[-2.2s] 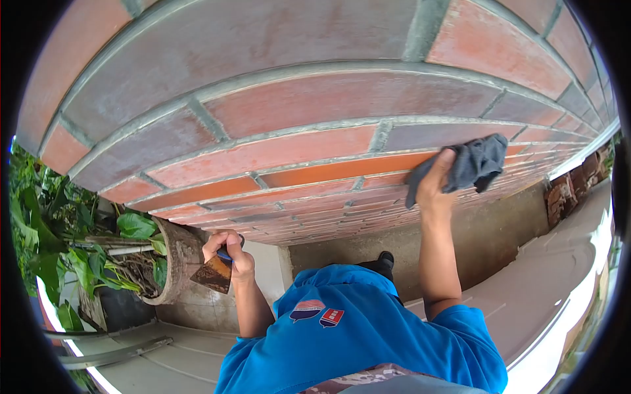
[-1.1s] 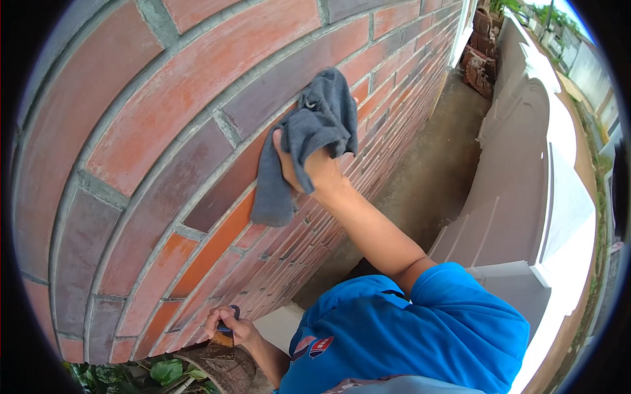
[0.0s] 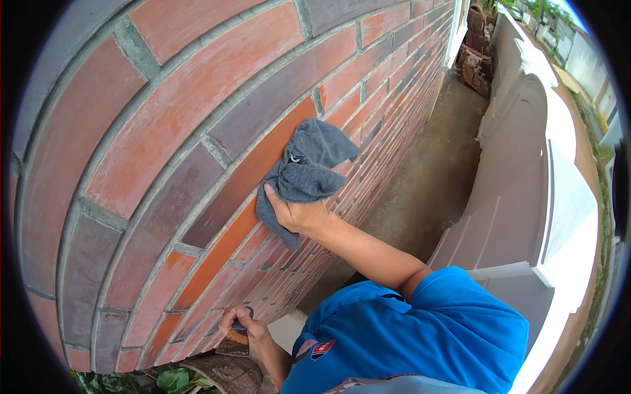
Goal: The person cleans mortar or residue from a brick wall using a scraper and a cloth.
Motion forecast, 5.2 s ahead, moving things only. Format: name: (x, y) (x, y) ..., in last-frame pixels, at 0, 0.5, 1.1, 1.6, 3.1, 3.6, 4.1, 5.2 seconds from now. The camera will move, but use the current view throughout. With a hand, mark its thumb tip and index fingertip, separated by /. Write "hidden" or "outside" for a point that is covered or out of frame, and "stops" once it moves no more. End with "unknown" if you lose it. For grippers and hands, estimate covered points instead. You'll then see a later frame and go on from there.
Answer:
dark grey cloth: (308, 167) (310, 155) (310, 149) (364, 87) (382, 70) (385, 68) (355, 91) (348, 96)
metal scraper with blue and black handle: (237, 336) (235, 340) (235, 347) (239, 337) (304, 220) (303, 214) (300, 222) (307, 229)
left hand: (237, 312)/(232, 311) (235, 317)/(229, 316) (235, 323)/(230, 323) (241, 313)/(236, 313) (307, 194)/(301, 194) (304, 189)/(300, 188) (306, 196)/(299, 192) (311, 205)/(308, 198)
right hand: (268, 180)/(274, 166) (264, 172)/(264, 167) (255, 161)/(264, 170) (343, 69)/(333, 87) (355, 75)/(357, 76) (359, 70)/(359, 73) (329, 93)/(329, 93) (316, 93)/(314, 102)

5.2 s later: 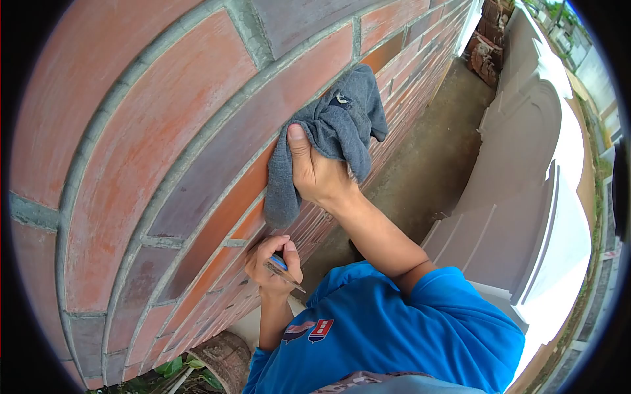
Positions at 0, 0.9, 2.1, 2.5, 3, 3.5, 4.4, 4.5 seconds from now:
dark grey cloth: (335, 128) (353, 115) (433, 34) (444, 29) (447, 24) (445, 28) (397, 57) (424, 28)
metal scraper with blue and black handle: (282, 271) (286, 267) (280, 268) (280, 259) (268, 262) (280, 251) (283, 247) (285, 248)
left hand: (287, 243)/(283, 237) (288, 242)/(284, 237) (288, 236)/(281, 234) (289, 226)/(283, 224) (278, 231)/(270, 232) (288, 220)/(279, 220) (288, 220)/(286, 217) (289, 223)/(287, 220)
right hand: (291, 127)/(291, 130) (309, 108)/(306, 121) (430, 16)/(413, 26) (444, 8)/(427, 19) (437, 11)/(427, 20) (439, 9)/(426, 20) (376, 49)/(375, 44) (409, 7)/(400, 26)

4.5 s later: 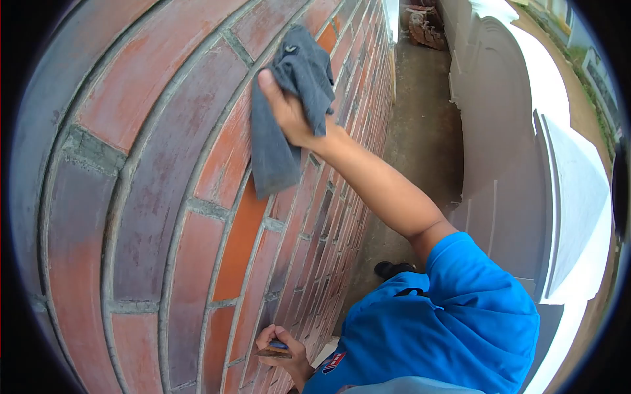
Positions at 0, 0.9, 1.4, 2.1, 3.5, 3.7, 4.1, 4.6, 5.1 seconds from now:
dark grey cloth: (296, 94) (229, 118) (332, 20) hidden hidden hidden outside (287, 279) (285, 327)
metal scraper with blue and black handle: (276, 351) (285, 347) (283, 339) (294, 338) hidden hidden outside outside outside
left hand: (273, 330)/(270, 329) (282, 325)/(278, 325) (280, 322)/(276, 321) (292, 331)/(287, 330) unknown
right hand: (259, 91)/(274, 106) (181, 174)/(187, 127) outside/(316, 7) (81, 364)/(64, 336) unknown

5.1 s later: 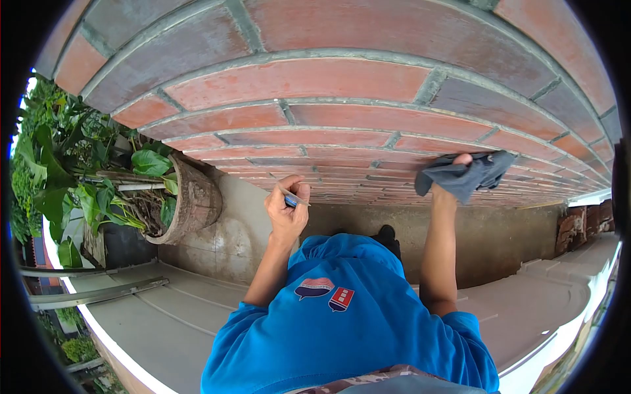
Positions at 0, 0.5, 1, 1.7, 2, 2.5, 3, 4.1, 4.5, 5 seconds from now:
dark grey cloth: (465, 174) (362, 206) (354, 235) (359, 257) (356, 257) (330, 256) (327, 255) (321, 242) (338, 242) (337, 229)
metal scraper with blue and black handle: (290, 199) (291, 190) (316, 190) (287, 179) (285, 174) (273, 170) (271, 176) (264, 173) (288, 174) (291, 165)
left hand: (308, 185)/(300, 177) (314, 196)/(310, 182) (317, 198)/(332, 193) (276, 157)/(293, 124) (273, 150)/(286, 113) (265, 146)/(282, 112) (263, 152)/(281, 123) (255, 148)/(275, 129) (287, 161)/(291, 154) (298, 157)/(292, 140)
right hand: (444, 152)/(453, 148) (360, 204)/(361, 191) (323, 236)/(330, 227) (317, 258)/(331, 265) (309, 262)/(323, 268) (279, 263)/(300, 269) (281, 261)/(300, 265) (275, 254)/(289, 253) (298, 244)/(307, 243) (308, 226)/(305, 225)

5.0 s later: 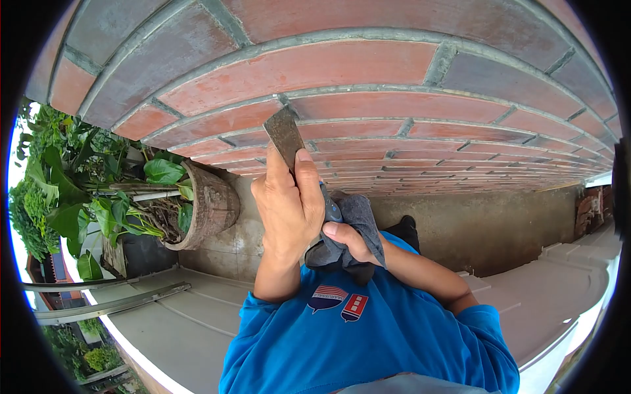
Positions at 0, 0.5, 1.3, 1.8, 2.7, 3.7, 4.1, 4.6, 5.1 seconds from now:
dark grey cloth: (353, 227) (353, 199) (358, 200) (360, 202) (358, 196) (320, 157) (309, 159) (365, 173) (355, 139)
metal scraper with blue and black handle: (299, 163) (291, 156) (301, 156) (298, 152) (295, 148) (248, 227) stops
left hand: (304, 154)/(297, 136) (298, 148)/(287, 135) (308, 149)/(296, 138) (307, 150)/(296, 134) (307, 144)/(293, 137) (247, 222)/(211, 198) (243, 222)/(213, 199) (239, 225)/(214, 201) (239, 223)/(222, 198)
right hand: (322, 225)/(319, 224) (318, 209)/(310, 193) (328, 207)/(315, 179) (326, 210)/(314, 181) (324, 210)/(312, 182) (295, 181)/(293, 165) (284, 183)/(283, 173) (337, 176)/(340, 165) (323, 161)/(324, 130)

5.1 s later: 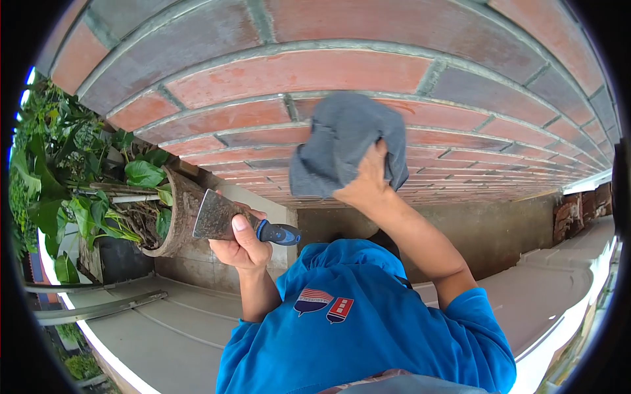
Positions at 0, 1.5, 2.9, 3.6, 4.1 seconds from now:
dark grey cloth: (347, 143) (513, 161) (315, 145) (305, 235) (287, 232)
metal scraper with blue and black handle: (240, 223) (226, 206) (256, 210) (274, 192) (257, 190)
left hand: (235, 219)/(218, 193) (219, 199)/(200, 178) (244, 198)/(241, 180) (270, 166)/(276, 144) (256, 161)/(265, 140)
right hand: (315, 163)/(319, 133) (522, 142)/(528, 134) (309, 176)/(294, 159) (283, 255)/(286, 246) (255, 254)/(259, 251)

